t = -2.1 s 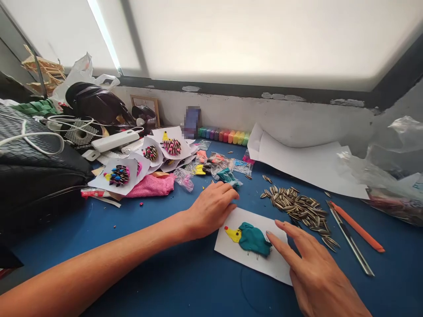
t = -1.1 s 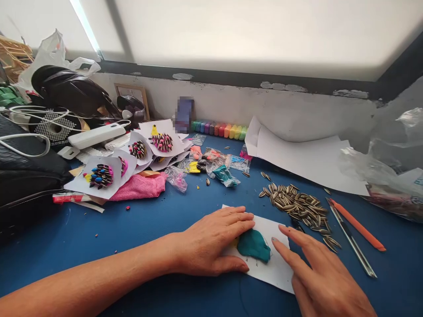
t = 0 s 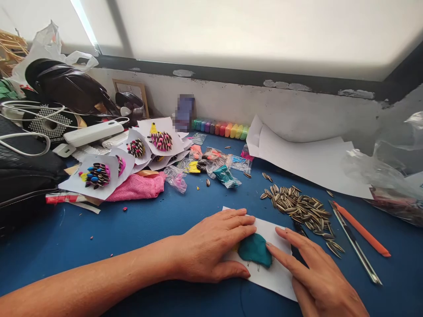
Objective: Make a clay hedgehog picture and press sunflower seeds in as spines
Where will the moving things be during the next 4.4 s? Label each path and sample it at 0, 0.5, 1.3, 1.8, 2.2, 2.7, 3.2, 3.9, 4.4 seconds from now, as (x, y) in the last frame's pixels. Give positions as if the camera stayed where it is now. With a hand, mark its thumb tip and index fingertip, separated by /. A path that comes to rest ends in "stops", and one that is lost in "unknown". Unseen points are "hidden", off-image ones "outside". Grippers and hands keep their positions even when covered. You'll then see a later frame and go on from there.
left hand: (250, 283)/(259, 232) (250, 283)/(261, 233) (250, 285)/(259, 231) (249, 284)/(258, 222) (249, 284)/(257, 230) (249, 285)/(257, 233) (249, 284)/(257, 232) (249, 285)/(255, 233) (249, 284)/(260, 231)
right hand: (295, 268)/(267, 243) (299, 271)/(266, 247) (281, 265)/(263, 237) (275, 262)/(260, 237) (266, 265)/(255, 245) (268, 262)/(258, 241) (273, 264)/(259, 240) (273, 263)/(262, 237) (274, 268)/(264, 239)

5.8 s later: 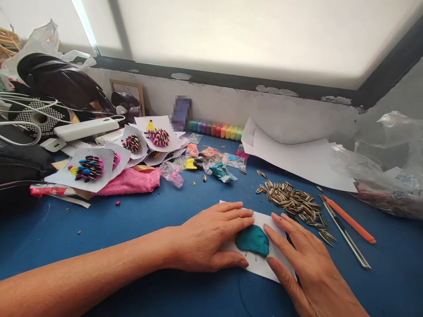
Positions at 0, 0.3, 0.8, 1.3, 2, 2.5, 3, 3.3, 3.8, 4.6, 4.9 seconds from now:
right hand: (269, 260)/(264, 228) (269, 257)/(262, 226) (264, 249)/(257, 224) (278, 266)/(266, 245) (285, 264)/(270, 250) (278, 270)/(261, 249) (281, 264)/(265, 246) (289, 262)/(271, 244) (287, 267)/(271, 251) (284, 258)/(282, 257) (271, 255)/(275, 251)

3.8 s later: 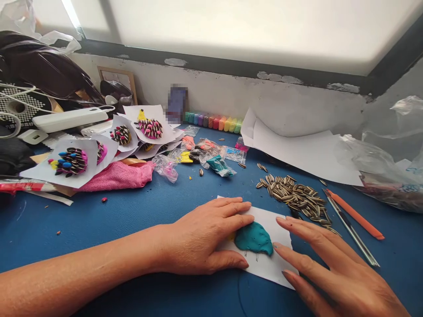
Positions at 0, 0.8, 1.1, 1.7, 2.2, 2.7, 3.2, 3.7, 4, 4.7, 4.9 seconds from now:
right hand: (292, 268)/(275, 250) (289, 258)/(287, 257) (274, 255)/(279, 250) (273, 250)/(269, 253) (268, 245)/(275, 218) (291, 257)/(278, 244) (286, 276)/(268, 259) (278, 278)/(260, 249) (269, 277)/(252, 247) (264, 253)/(250, 249) (263, 258)/(244, 242)

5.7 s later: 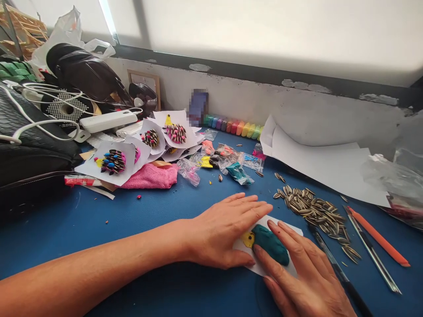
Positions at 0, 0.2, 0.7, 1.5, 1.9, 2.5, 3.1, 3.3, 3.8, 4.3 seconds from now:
left hand: (251, 265)/(271, 212) (248, 265)/(260, 220) (245, 270)/(263, 227) (246, 271)/(263, 227) (246, 271)/(263, 227) (247, 272)/(264, 226) (249, 274)/(265, 228) (249, 274)/(267, 229) stops
right hand: (271, 273)/(257, 249) (277, 269)/(264, 250) (273, 269)/(259, 244) (275, 265)/(262, 242) (274, 262)/(261, 239) (270, 261)/(261, 236) (283, 255)/(271, 231) (278, 256)/(268, 232) (282, 264)/(269, 239) (287, 257)/(275, 235)

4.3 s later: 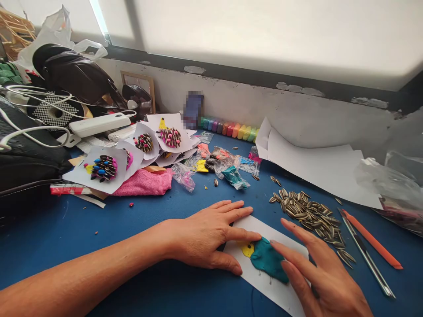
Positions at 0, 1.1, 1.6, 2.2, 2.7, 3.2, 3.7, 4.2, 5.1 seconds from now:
left hand: (245, 284)/(262, 239) (239, 277)/(265, 239) unknown
right hand: (282, 265)/(270, 242) (279, 273)/(268, 247) (281, 266)/(270, 238) (278, 266)/(270, 242) (281, 261)/(272, 239) (272, 261)/(264, 237) (293, 255)/(304, 270) (290, 254)/(279, 241) (288, 271)/(271, 245)

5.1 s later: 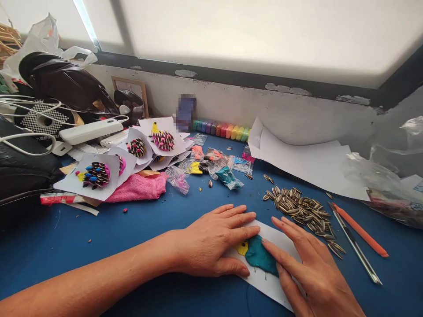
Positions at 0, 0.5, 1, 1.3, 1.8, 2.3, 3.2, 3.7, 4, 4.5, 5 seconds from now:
left hand: (251, 281)/(261, 231) (253, 282)/(259, 228) (252, 282)/(258, 229) (250, 282)/(257, 232) (246, 278)/(257, 231) (247, 279)/(257, 232) (246, 278)/(258, 234) (245, 280)/(258, 232) (244, 281)/(257, 233) (242, 280)/(258, 235) (241, 280)/(259, 237)
right hand: (280, 265)/(263, 241) (279, 262)/(266, 237) (268, 264)/(258, 236) (267, 267)/(257, 242) (264, 270)/(252, 252) (257, 276)/(245, 257) (253, 282)/(240, 257) (264, 270)/(251, 250) (265, 272)/(251, 251) (268, 281)/(252, 261) (262, 289)/(250, 272)

